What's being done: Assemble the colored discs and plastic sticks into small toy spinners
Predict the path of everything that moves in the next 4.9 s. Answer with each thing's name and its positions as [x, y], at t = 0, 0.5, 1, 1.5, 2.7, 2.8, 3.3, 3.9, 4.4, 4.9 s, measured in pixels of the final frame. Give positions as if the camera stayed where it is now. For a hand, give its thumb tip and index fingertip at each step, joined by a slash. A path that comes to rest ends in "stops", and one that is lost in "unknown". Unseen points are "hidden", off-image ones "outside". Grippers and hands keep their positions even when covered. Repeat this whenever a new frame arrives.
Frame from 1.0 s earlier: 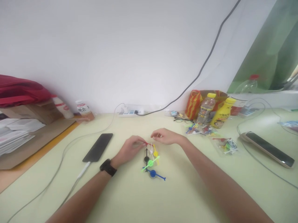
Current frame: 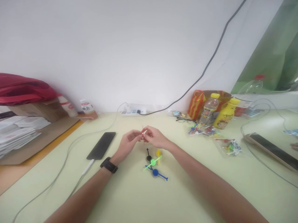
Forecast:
red stick: [144, 132] [146, 133] [147, 134] hidden [153, 132] stops
white stick: [153, 144] [153, 144] [153, 144] [147, 132] hidden hidden hidden hidden hidden hidden
black disc: [149, 158] [149, 158] [149, 158] [149, 158] [149, 158] [150, 158] [147, 148] [145, 136] [142, 144] [138, 140]
black stick: [149, 154] [149, 154] [149, 154] [149, 154] [149, 154] [150, 156] [146, 155] [146, 136] [151, 133] [151, 134]
left hand: [143, 136]/[143, 135] [144, 137]/[142, 135] [138, 135]/[137, 130] [145, 139]/[146, 135] [139, 136]/[141, 134] [139, 137]/[141, 135] [142, 143]/[147, 137] [145, 140]/[145, 137] [143, 146]/[143, 145] [141, 142]/[142, 135]
right hand: [142, 136]/[142, 134] [145, 135]/[143, 135] [152, 142]/[152, 142] [146, 137]/[145, 134] [153, 153]/[146, 157] [153, 160]/[148, 164] [151, 155]/[150, 157] [146, 139]/[146, 136] [157, 136]/[153, 134] [159, 155]/[157, 154]

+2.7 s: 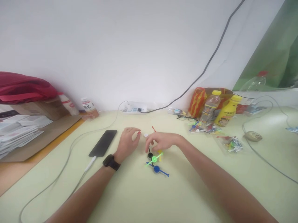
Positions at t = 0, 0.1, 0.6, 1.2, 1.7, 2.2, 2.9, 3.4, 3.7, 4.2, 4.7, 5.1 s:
black disc: [150, 155] [151, 155] [148, 145] [146, 134] [143, 142] [139, 138] stops
black stick: [149, 151] [151, 154] [147, 152] [147, 134] [152, 131] [154, 132] stops
yellow disc: [160, 152] [160, 152] [160, 152] [160, 152] [160, 152] hidden hidden [147, 133] [146, 135] [146, 142] [146, 139] [146, 136]
yellow stick: [161, 152] [161, 152] [161, 152] [161, 152] [161, 152] [159, 150] [154, 141] [151, 135] [148, 134] [151, 130] [159, 145] [159, 144]
left hand: [139, 134]/[141, 132] [140, 135]/[141, 133] [143, 141]/[148, 135] [146, 138]/[146, 135] [144, 144]/[144, 143] [142, 139]/[143, 133] [141, 138]/[143, 133] [146, 138]/[146, 133] [146, 139]/[145, 137] [146, 144]/[143, 145] [145, 140]/[149, 140] [144, 137]/[147, 135]
right hand: [154, 151]/[147, 155] [154, 157]/[149, 161] [152, 153]/[150, 154] [147, 137]/[146, 134] [157, 134]/[154, 132] [160, 152]/[158, 151] [154, 135]/[154, 136] [146, 133]/[147, 132] [147, 137]/[146, 135] [150, 137]/[149, 138] [152, 137]/[153, 132] [154, 135]/[154, 135]

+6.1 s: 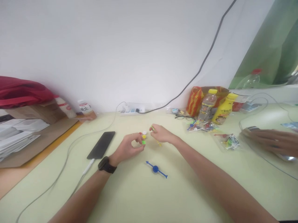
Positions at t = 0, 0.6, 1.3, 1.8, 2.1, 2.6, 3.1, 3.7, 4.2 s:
black stick: [151, 132] [151, 132] [151, 132] [151, 132] [149, 136] [147, 142] stops
yellow stick: [158, 143] [158, 143] [158, 143] [158, 143] [153, 145] [143, 148] [145, 143] hidden hidden
green disc: [144, 142] [141, 143] [139, 143] [139, 143] [139, 142] stops
green stick: [153, 129] [158, 133] hidden hidden hidden hidden hidden hidden hidden
blue disc: [156, 169] [150, 151] [144, 133] [144, 144] [143, 141] stops
blue stick: [159, 172] [159, 171] [145, 132] [159, 130] hidden hidden hidden hidden hidden
left hand: [143, 145]/[141, 146] [140, 141]/[141, 139] [146, 140]/[146, 139] [146, 146]/[147, 145] [145, 143]/[147, 132] [144, 141]/[147, 131] [143, 151]/[143, 130] [144, 145]/[142, 129] [137, 144]/[136, 129]
right hand: [152, 134]/[150, 132] [156, 177]/[158, 169] [145, 136]/[145, 137] [156, 134]/[159, 134] [152, 136]/[151, 135] [148, 138]/[145, 136] [149, 139]/[145, 137] [149, 138]/[145, 136] [148, 139]/[144, 138]

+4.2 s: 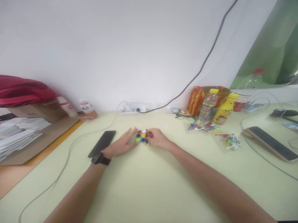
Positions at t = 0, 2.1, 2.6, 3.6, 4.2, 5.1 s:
clear plastic parts bag: [197, 126] [177, 135] [170, 132] [189, 111] hidden hidden
black stick: [147, 141] [152, 133] hidden hidden hidden hidden
green disc: hidden [176, 129] [166, 126] hidden hidden [159, 125]
blue disc: hidden [176, 135] [169, 133] [165, 144] stops
blue stick: hidden [176, 140] [169, 139] [168, 145] stops
black disc: hidden hidden [176, 130] [175, 136] stops
black stick: hidden hidden [178, 126] [179, 134] stops
left hand: [138, 143]/[137, 129] [164, 148]/[177, 159] [167, 131]/[165, 121] [166, 141]/[166, 140] [162, 122]/[159, 122] [160, 130]/[155, 131]
right hand: [148, 139]/[145, 137] [177, 126]/[176, 124] [171, 119]/[167, 118] [195, 109]/[193, 108] [164, 118]/[162, 117] [161, 129]/[160, 127]

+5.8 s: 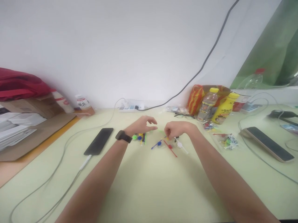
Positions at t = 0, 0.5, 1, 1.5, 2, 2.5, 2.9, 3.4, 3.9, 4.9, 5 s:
yellow disc: [164, 130] [162, 121] [159, 129] [157, 130] stops
yellow stick: [165, 137] [162, 117] [164, 128] hidden hidden hidden hidden [170, 135] [170, 135] hidden hidden
blue disc: [159, 143] [159, 143] [159, 143] [160, 144] [158, 120] [152, 137] stops
blue stick: [156, 145] [156, 145] [156, 145] [156, 142] [159, 117] [164, 130] stops
red disc: [170, 146] [170, 146] [170, 146] [170, 146] [170, 146] [170, 146] [171, 146] [162, 119] [159, 117] [156, 135] [156, 135]
red stick: [172, 150] [172, 150] [172, 150] [172, 150] [172, 150] [172, 150] [175, 151] [161, 124] [160, 120] [169, 138] [169, 138]
left hand: [157, 129]/[157, 126] [164, 125]/[163, 122] [161, 132]/[159, 131] [155, 127]/[154, 126] [160, 125]/[159, 122] [151, 140]/[153, 138] [153, 136]/[153, 130] [163, 124]/[162, 119] [161, 122]/[158, 119] [158, 139]/[158, 136] [158, 137]/[157, 133]
right hand: [171, 141]/[170, 139] [163, 123]/[165, 122] [165, 128]/[163, 127] [162, 147]/[162, 145] [159, 120]/[159, 121] [164, 133]/[165, 130] [170, 149]/[167, 144] [163, 120]/[162, 118] [157, 119]/[160, 119] [166, 129]/[168, 127] [172, 138]/[176, 135]

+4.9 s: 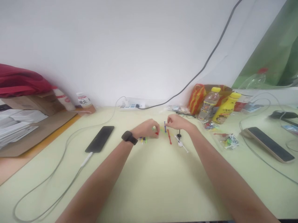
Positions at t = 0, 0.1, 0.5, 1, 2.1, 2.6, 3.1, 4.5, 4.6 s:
white disc: [180, 144] [180, 144] [180, 141] hidden [156, 120] [153, 139] hidden [149, 136] [149, 136]
white stick: [184, 147] [184, 147] [184, 145] [176, 131] [156, 119] [159, 131] [159, 131] [159, 131] hidden
black disc: [179, 136] [179, 136] [179, 136] [178, 136] [178, 136] [178, 136] [180, 136] [152, 126] [152, 126]
black stick: [179, 132] [179, 133] [177, 138] [176, 138] [176, 137] [176, 137] [182, 136] [174, 138] hidden
left hand: [159, 137]/[159, 135] [159, 135]/[158, 131] [152, 136]/[152, 130] [158, 134]/[159, 129] [156, 128]/[155, 126] [154, 143]/[154, 140] [151, 137]/[154, 133] [156, 131]/[156, 129] [156, 131]/[156, 130]
right hand: [167, 128]/[169, 125] [173, 137]/[177, 133] [184, 147]/[184, 142] [180, 135]/[182, 136] [157, 124]/[156, 123] [167, 126]/[164, 123] [182, 138]/[180, 135] [161, 132]/[166, 128] [158, 132]/[164, 127]

